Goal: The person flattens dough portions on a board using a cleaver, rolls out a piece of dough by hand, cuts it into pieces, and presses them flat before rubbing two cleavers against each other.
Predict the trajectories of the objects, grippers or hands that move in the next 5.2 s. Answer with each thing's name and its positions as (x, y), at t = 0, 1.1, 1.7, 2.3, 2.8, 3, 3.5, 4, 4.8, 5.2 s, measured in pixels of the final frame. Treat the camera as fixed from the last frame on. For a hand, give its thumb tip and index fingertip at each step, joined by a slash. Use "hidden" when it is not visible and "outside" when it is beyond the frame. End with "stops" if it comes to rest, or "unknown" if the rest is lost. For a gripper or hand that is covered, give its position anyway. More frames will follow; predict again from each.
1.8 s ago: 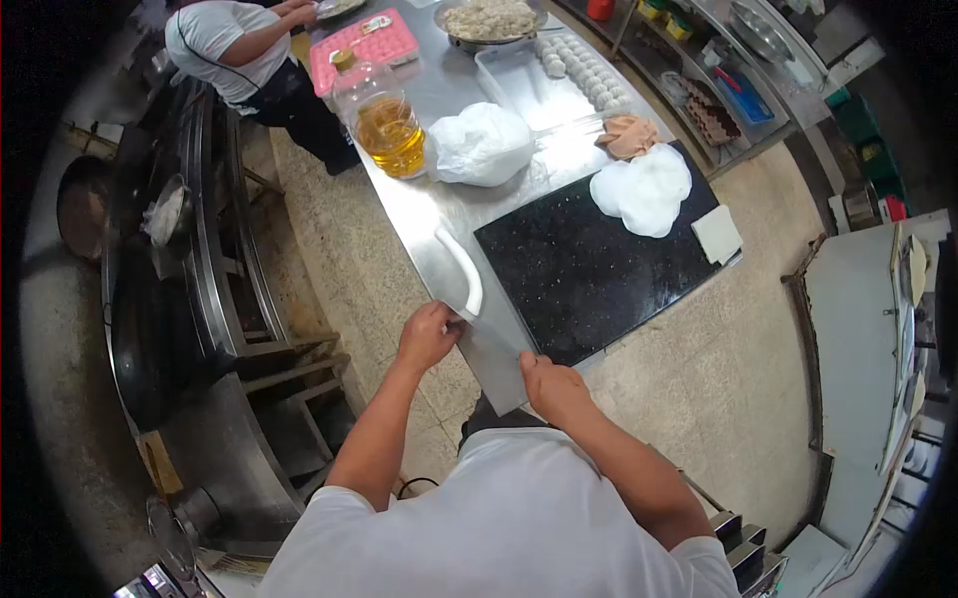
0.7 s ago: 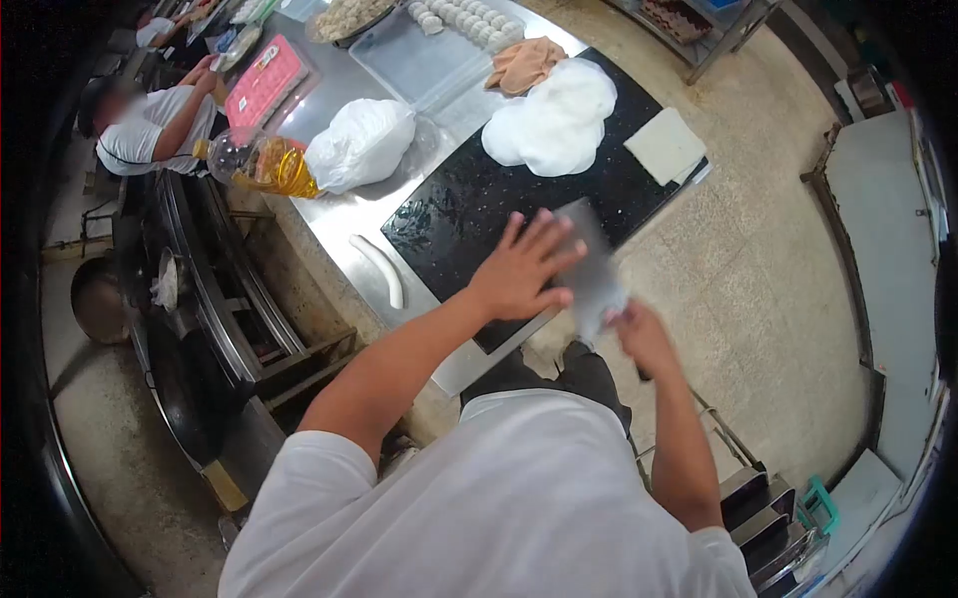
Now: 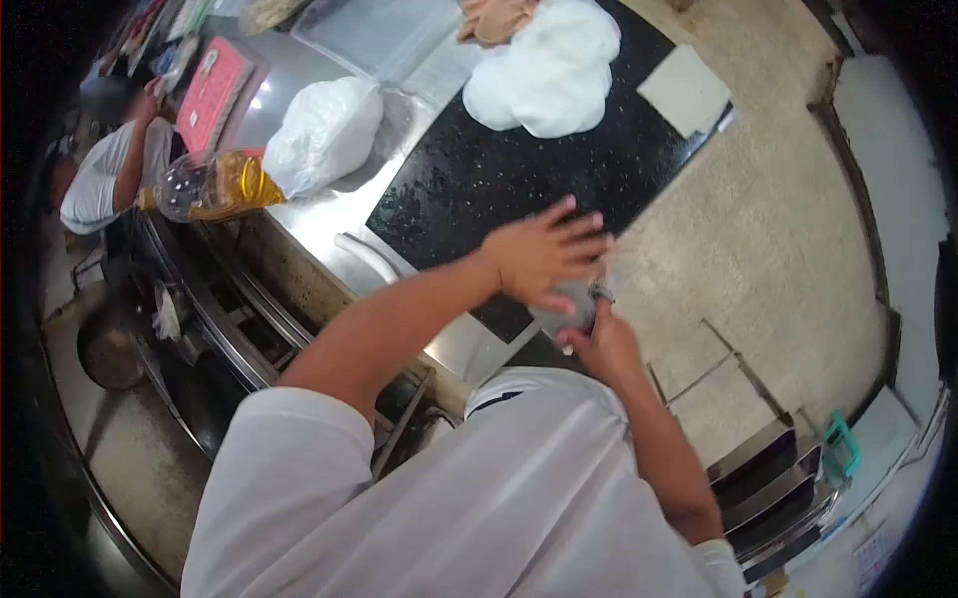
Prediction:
steel cleaver with black handle: (566, 296) (588, 247) (600, 236) (601, 229) (607, 250) (529, 246) (679, 202) (683, 144) (508, 340) (762, 144)
round white dough wrapper: hidden (533, 266) (533, 266) (533, 266) (531, 259) (530, 261) (447, 135) stops
left hand: (570, 308)/(606, 266) (611, 244)/(629, 195) (625, 232)/(641, 180) (624, 202)/(639, 147) (542, 239)/(533, 223) (533, 253)/(527, 234) (401, 155)/(386, 152) (416, 294)/(392, 297) (400, 313)/(399, 324) (599, 283)/(603, 232)
right hand: (566, 332)/(594, 317) (603, 286)/(634, 252) (614, 287)/(640, 249) (599, 285)/(636, 259) (626, 316)/(646, 303) (573, 283)/(591, 260) (716, 259)/(724, 243) (690, 194)/(689, 200) (557, 376)/(565, 365) (745, 201)/(728, 200)

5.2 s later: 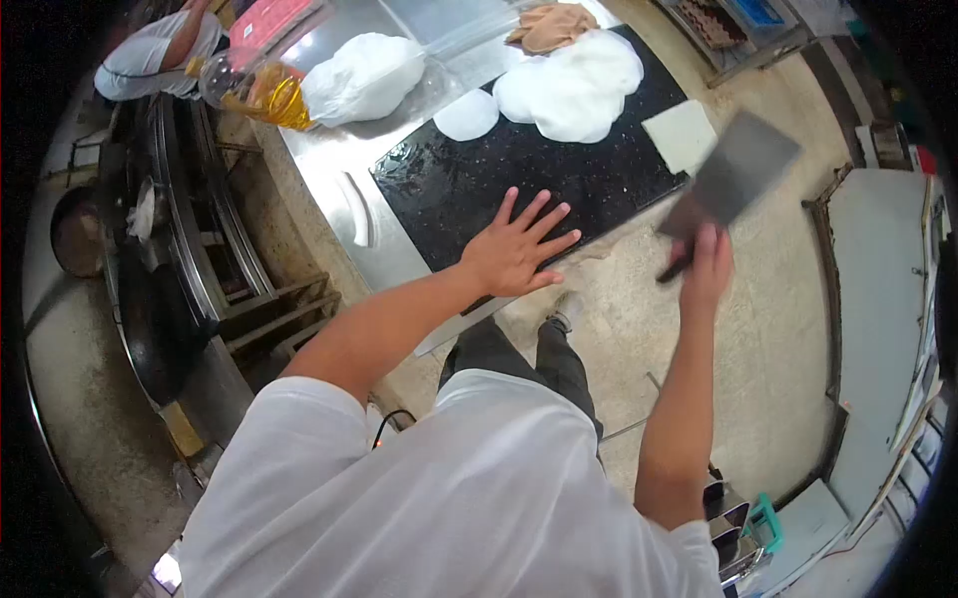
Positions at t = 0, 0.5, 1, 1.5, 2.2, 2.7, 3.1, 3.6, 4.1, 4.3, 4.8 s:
steel cleaver with black handle: (732, 181) (516, 295) (523, 300) (527, 285) (552, 231) (564, 237) (538, 260) (526, 327) (500, 234) (505, 286) (729, 164)
white dough rope: (358, 208) (358, 208) (358, 208) (358, 208) (358, 208) (358, 208) (358, 208) (358, 208) (358, 208) (358, 208) (348, 186)
round white dough wrapper: hidden hidden hidden hidden (520, 253) (520, 253) (520, 253) (499, 269) (499, 252) (494, 221) (460, 127)
left hand: (561, 276)/(575, 232) (541, 300)/(568, 258) (532, 331)/(569, 301) (554, 286)/(580, 251) (585, 239)/(609, 200) (602, 252)/(622, 210) (558, 283)/(589, 244) (553, 265)/(524, 245) (499, 234)/(504, 212) (477, 192)/(483, 171) (378, 182)/(362, 174)
right hand: (707, 224)/(693, 224) (533, 321)/(544, 318) (527, 336)/(558, 312) (534, 331)/(565, 308) (566, 282)/(599, 260) (575, 288)/(608, 269) (543, 311)/(576, 290) (518, 381)/(552, 368) (523, 290)/(546, 273) (550, 325)/(558, 301) (705, 214)/(700, 216)

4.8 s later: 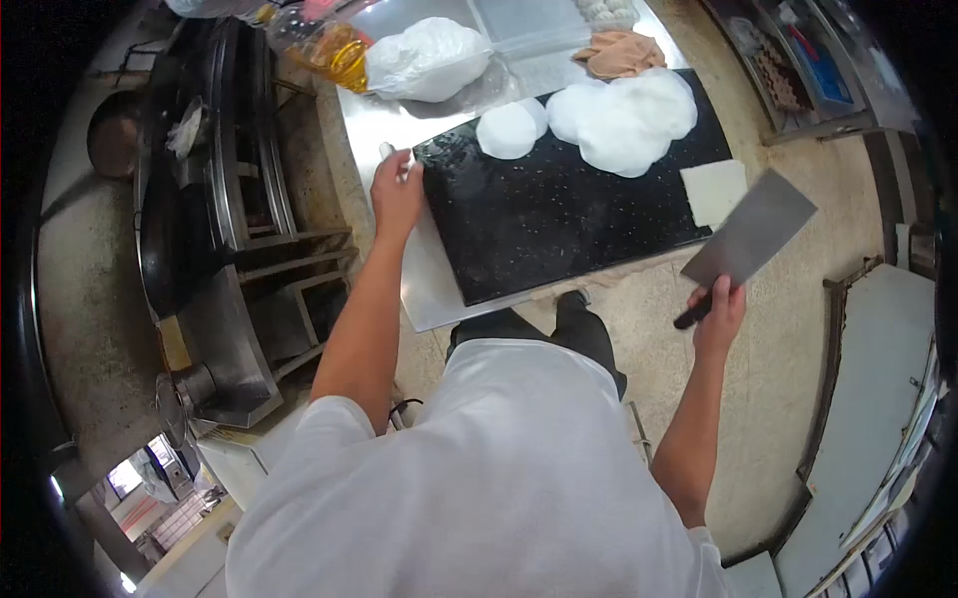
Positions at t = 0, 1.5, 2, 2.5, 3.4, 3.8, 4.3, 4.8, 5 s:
steel cleaver with black handle: (750, 232) (492, 146) (507, 220) (394, 229) (665, 327) (711, 217) (714, 217) (511, 285) (538, 264)
white dough rope: (391, 160) (336, 188) (336, 188) (365, 176) (396, 174) stops
round white dough wrapper: hidden hidden hidden (402, 203) hidden hidden hidden hidden (520, 231)
left hand: (419, 163)/(406, 152) (433, 209)/(419, 188) (438, 229)/(432, 219) (393, 216)/(385, 204) (543, 299)/(569, 260) (561, 273)/(564, 220) (567, 269)/(588, 229) (531, 305)/(567, 275) (562, 273)/(595, 237)
right hand: (715, 272)/(710, 273) (526, 179)/(542, 175) (511, 276)/(519, 277) (423, 280)/(431, 273) (633, 391)/(633, 387) (697, 257)/(689, 266) (700, 246)/(688, 256) (519, 320)/(535, 325) (547, 290)/(561, 301)

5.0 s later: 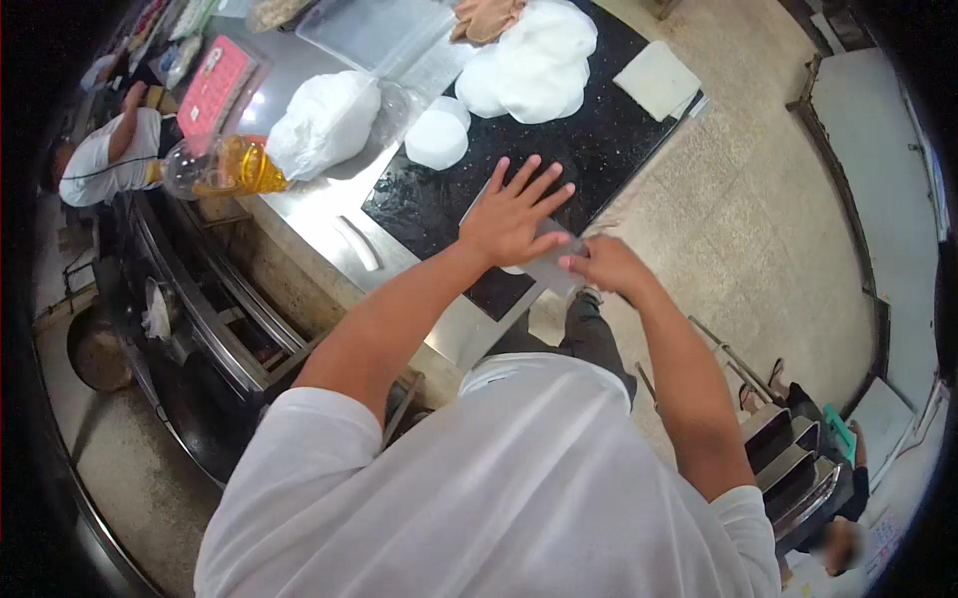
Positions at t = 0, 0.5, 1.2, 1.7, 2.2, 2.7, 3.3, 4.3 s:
steel cleaver with black handle: (536, 247) (546, 226) (537, 276) (547, 279) (555, 271) (558, 280) (547, 264) (491, 247)
left hand: (563, 241)/(572, 190) (570, 226)/(596, 183) (557, 284)/(583, 244) (564, 293)/(588, 255) (575, 286)/(598, 247) (578, 281)/(600, 240) (566, 272)/(591, 227) (479, 271)/(479, 231)
right hand: (560, 265)/(578, 267) (559, 268)/(585, 249) (547, 323)/(574, 297) (552, 330)/(582, 299) (563, 321)/(591, 286) (567, 320)/(586, 289) (557, 305)/(583, 274) (517, 308)/(543, 282)

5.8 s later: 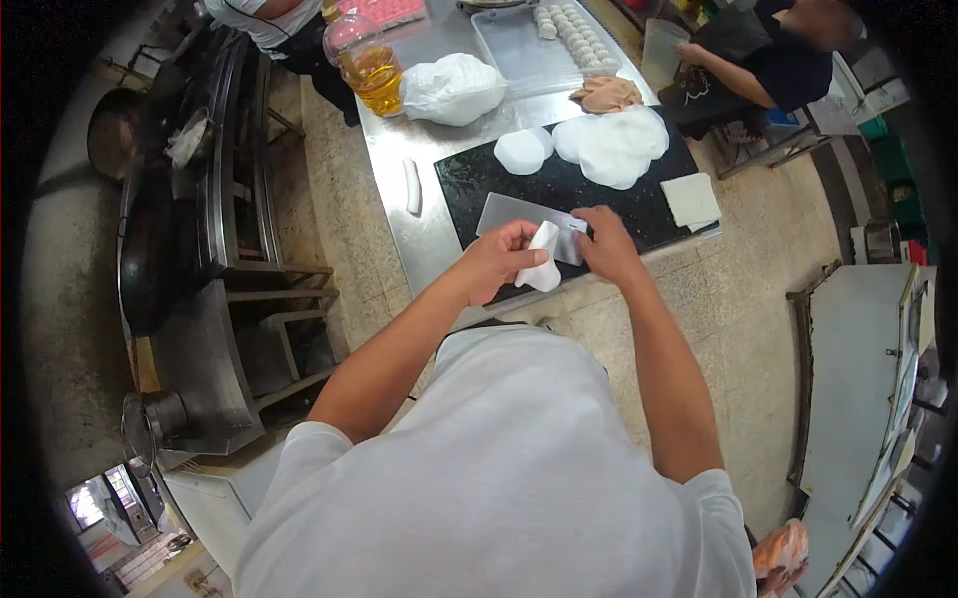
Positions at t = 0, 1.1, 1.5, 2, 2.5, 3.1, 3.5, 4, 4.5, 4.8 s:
steel cleaver with black handle: (528, 227) (524, 226) (538, 229) (572, 255) (519, 250) (398, 228) (434, 266) (543, 315) (704, 206) (609, 252)
round white dough wrapper: (540, 257) (516, 285) (507, 246) (519, 154) stops
left hand: (545, 255)/(547, 239) (499, 268)/(501, 251) (527, 233)/(526, 220) (483, 155)/(471, 145) (416, 208)/(397, 198) (385, 200)/(385, 189) (390, 201)/(383, 212) (506, 269)/(527, 246) (569, 277)/(586, 243) (569, 261)/(583, 225)
right hand: (574, 236)/(576, 225) (537, 279)/(539, 282) (584, 249)/(590, 227) (619, 313)/(622, 295) (531, 311)/(532, 303) (423, 264)/(430, 253) (449, 317)/(464, 318) (524, 358)/(523, 363) (694, 236)/(682, 245) (608, 293)/(608, 306)

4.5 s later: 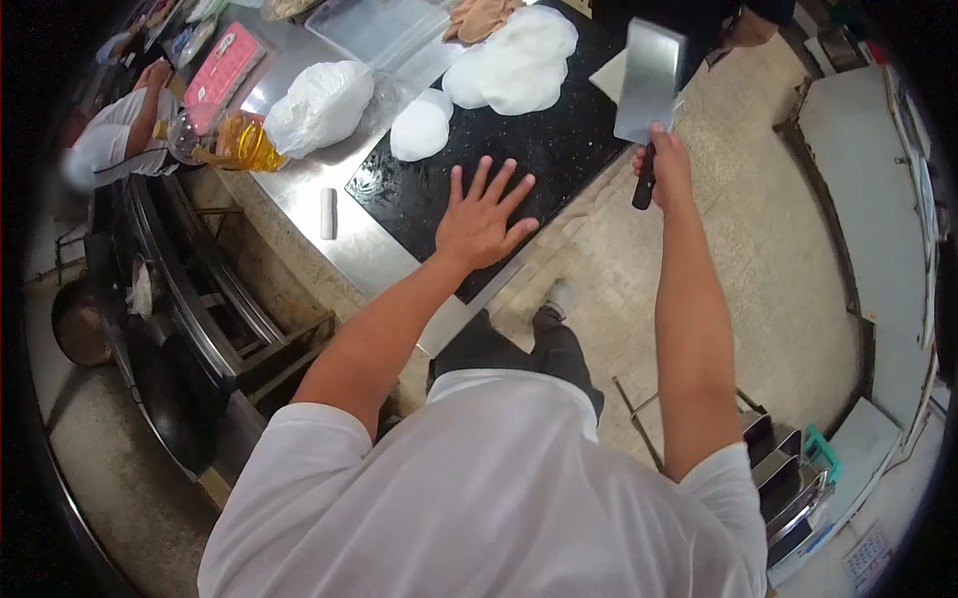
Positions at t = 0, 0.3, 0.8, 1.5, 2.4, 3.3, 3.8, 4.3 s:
steel cleaver with black handle: (650, 84) (568, 184) (503, 238) (494, 274) (504, 268) (515, 226) (553, 203) (475, 227)
left hand: (536, 234)/(537, 188) (526, 220)/(523, 172) (534, 225)/(551, 181) (521, 281)/(551, 244) (533, 265)/(555, 225) (544, 228)/(572, 185) (575, 204)/(592, 160) (451, 232)/(452, 198)
right hand: (655, 122)/(646, 138) (587, 229)/(595, 241) (524, 265)/(537, 267) (503, 313)/(532, 292) (509, 313)/(536, 289) (515, 263)/(545, 247) (557, 248)/(594, 229) (485, 286)/(519, 266)

